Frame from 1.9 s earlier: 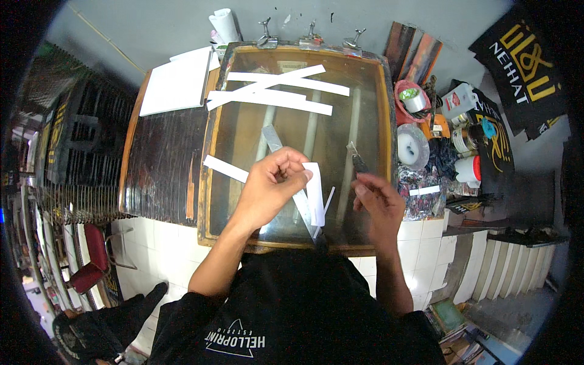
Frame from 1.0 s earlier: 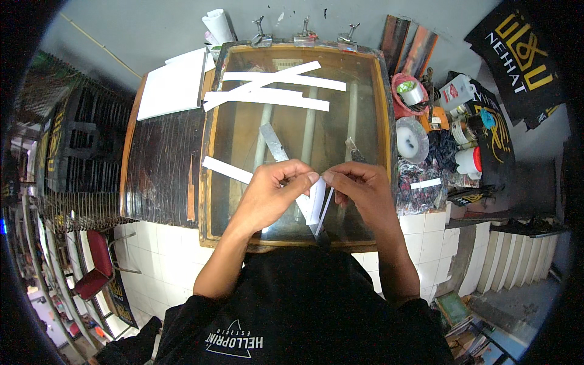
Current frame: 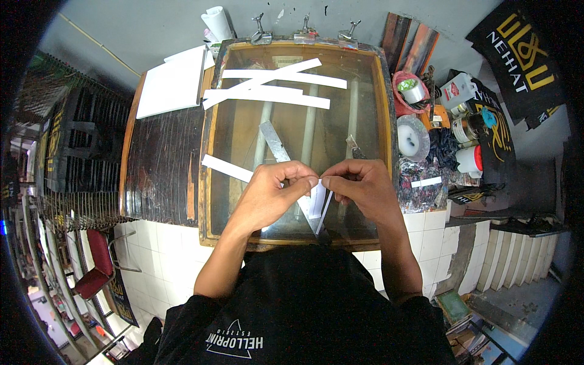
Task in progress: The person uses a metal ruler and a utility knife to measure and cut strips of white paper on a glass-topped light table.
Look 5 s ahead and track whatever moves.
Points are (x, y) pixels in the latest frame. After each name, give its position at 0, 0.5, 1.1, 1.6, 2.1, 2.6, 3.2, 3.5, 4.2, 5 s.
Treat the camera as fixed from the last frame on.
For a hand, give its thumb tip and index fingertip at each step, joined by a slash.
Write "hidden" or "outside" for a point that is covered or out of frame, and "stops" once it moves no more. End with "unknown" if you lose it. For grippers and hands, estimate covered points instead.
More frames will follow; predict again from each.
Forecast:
short white paper strip: (317, 196) (319, 194) (317, 190) (325, 165) (325, 60) (320, 55) stops
thin white paper sliver: (325, 210) (325, 210) (325, 210) (325, 210) (325, 210) (325, 210) (325, 210) (325, 210) (325, 210) (338, 188)
left hand: (313, 181)/(316, 182) (310, 180)/(314, 179) (311, 180)/(310, 180) (289, 146)/(300, 146) (249, 125)/(230, 110) (210, 157)/(204, 150) (208, 158)/(202, 149) (208, 156)/(202, 148) (218, 184)/(209, 168) (245, 184)/(229, 166)
right hand: (328, 180)/(324, 180) (325, 180)/(325, 177) (321, 181)/(320, 176) (329, 163)/(328, 159) (321, 57)/(324, 61) (309, 54)/(325, 52) (329, 61)/(344, 54) (334, 60)/(346, 56) (373, 164)/(380, 167) (316, 213)/(326, 196)

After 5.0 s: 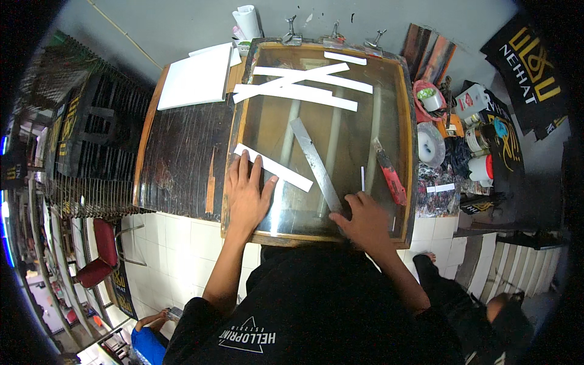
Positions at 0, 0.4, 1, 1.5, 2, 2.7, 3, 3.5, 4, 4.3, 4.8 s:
medium white paper strip: (273, 168) (267, 182) (271, 182) (274, 181) (273, 183) stops
metal ruler: (320, 175) (325, 177) (325, 180) (309, 199) (305, 204) (307, 203) (307, 203) (307, 203) (307, 203) (307, 203) (305, 198)
red utility knife: (390, 174) (390, 174) (390, 174) (390, 174) (390, 174) (390, 176) (326, 194) (312, 191) (311, 199) (321, 212) (388, 164)
thin white paper sliver: (363, 187) (359, 201) stops
left hand: (272, 179)/(257, 160) (268, 189)/(284, 175) (294, 196)/(287, 175) (302, 196)/(294, 169) (303, 197)/(299, 169) (301, 196)/(298, 169) (303, 196)/(299, 168) (302, 196)/(299, 169) (301, 196)/(299, 170) (300, 196)/(298, 169) (292, 189)/(285, 164)
right hand: (340, 212)/(350, 195) (343, 212)/(350, 205) (340, 217)/(340, 217) (318, 229)/(321, 228) (312, 232)/(324, 232) (384, 169)/(387, 159) (320, 196)/(325, 177) (308, 197)/(317, 174) (308, 207)/(318, 185) (315, 220)/(325, 200) (381, 159)/(395, 148)

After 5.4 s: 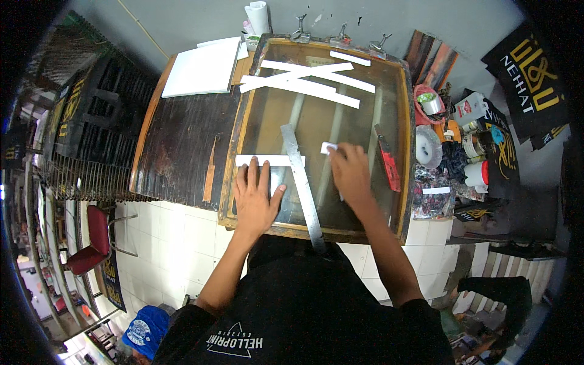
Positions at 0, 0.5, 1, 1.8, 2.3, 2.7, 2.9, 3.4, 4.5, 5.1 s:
medium white paper strip: (270, 161) (270, 153) (270, 152) (271, 149) (278, 154) (291, 163) (292, 164) (301, 163) (293, 154) (303, 161)
metal ruler: (303, 189) (303, 186) (302, 184) (300, 182) (317, 179) (337, 173) (337, 173) (334, 154) (306, 179) (301, 173)
thin white paper sliver: (345, 143) (336, 118) (324, 116) stops
small white paper rectangle: (328, 148) (337, 107) (334, 97) (341, 99) stops
left hand: (283, 188)/(265, 162) (307, 191)/(291, 165) (304, 188)/(291, 163) (295, 184)/(285, 160) (285, 165)/(266, 144) (294, 178)/(281, 150) (295, 180)/(282, 151) (304, 180)/(292, 152) (293, 166)/(283, 136) (295, 171)/(288, 143)
right hand: (332, 159)/(332, 151) (339, 95)/(337, 95) (329, 106)/(339, 106) (336, 123)/(337, 118) (342, 210)/(353, 204) (351, 212)/(360, 203) (351, 210)/(362, 196) (351, 194)/(355, 190) (318, 200)/(320, 192) (318, 221)/(320, 204)

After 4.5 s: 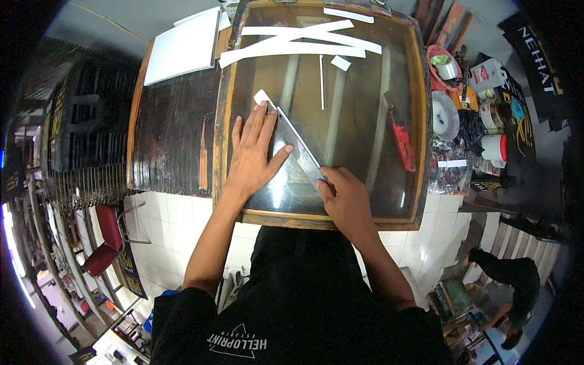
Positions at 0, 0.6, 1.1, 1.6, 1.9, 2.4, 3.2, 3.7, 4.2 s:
medium white paper strip: (287, 133) (299, 141) stops
metal ruler: (305, 159) (299, 151) (294, 150) stops
left hand: (289, 147)/(273, 112) (291, 152)/(280, 120) (289, 155)/(279, 124) (290, 158)/(280, 125) (291, 160)/(281, 126) (291, 161)/(279, 128) (291, 164)/(277, 131) (290, 164)/(277, 130) (287, 158)/(280, 125)
right hand: (321, 184)/(323, 173) (322, 207)/(324, 188) (323, 210)/(318, 195) (326, 214)/(319, 194) (326, 214)/(320, 198) (325, 217)/(321, 201) (325, 216)/(322, 202) (325, 217)/(322, 202) (322, 212)/(320, 194)

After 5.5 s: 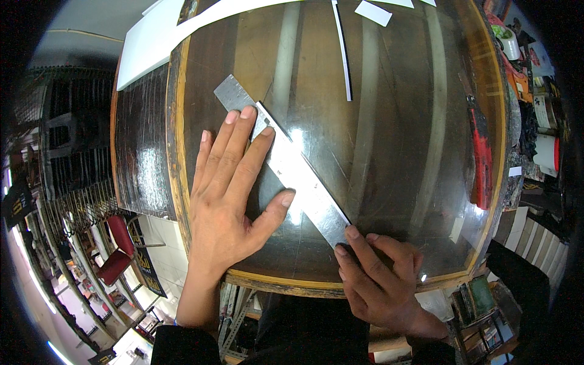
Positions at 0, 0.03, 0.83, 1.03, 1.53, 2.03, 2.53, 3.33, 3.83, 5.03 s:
right hand: (347, 273)/(341, 252) (347, 273)/(341, 252) (348, 275)/(342, 254) (348, 276)/(342, 252) (346, 276)/(351, 253) (347, 275)/(348, 254) (348, 276)/(346, 253) (347, 272)/(341, 246) (347, 272)/(342, 249) (343, 256)/(340, 229)

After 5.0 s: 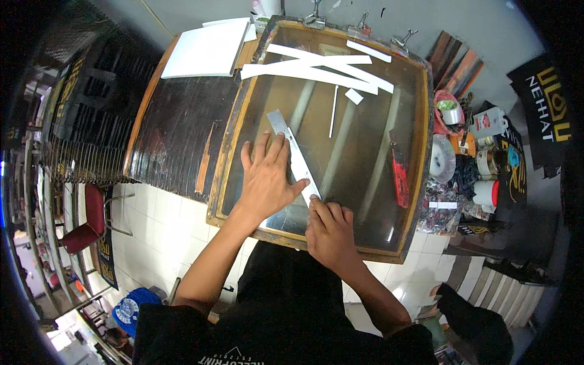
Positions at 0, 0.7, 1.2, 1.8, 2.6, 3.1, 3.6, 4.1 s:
metal ruler: (300, 169) (306, 181) stops
red utility knife: (400, 173) (397, 162) (346, 174) (308, 156) (314, 175) (330, 205) (339, 237) (351, 220)
right hand: (313, 225)/(313, 206) (391, 168)/(402, 157) (345, 164)/(335, 160) (305, 159)/(308, 140) (312, 185)/(315, 161) (325, 213)/(330, 190) (333, 237)/(339, 215) (346, 226)/(353, 201)

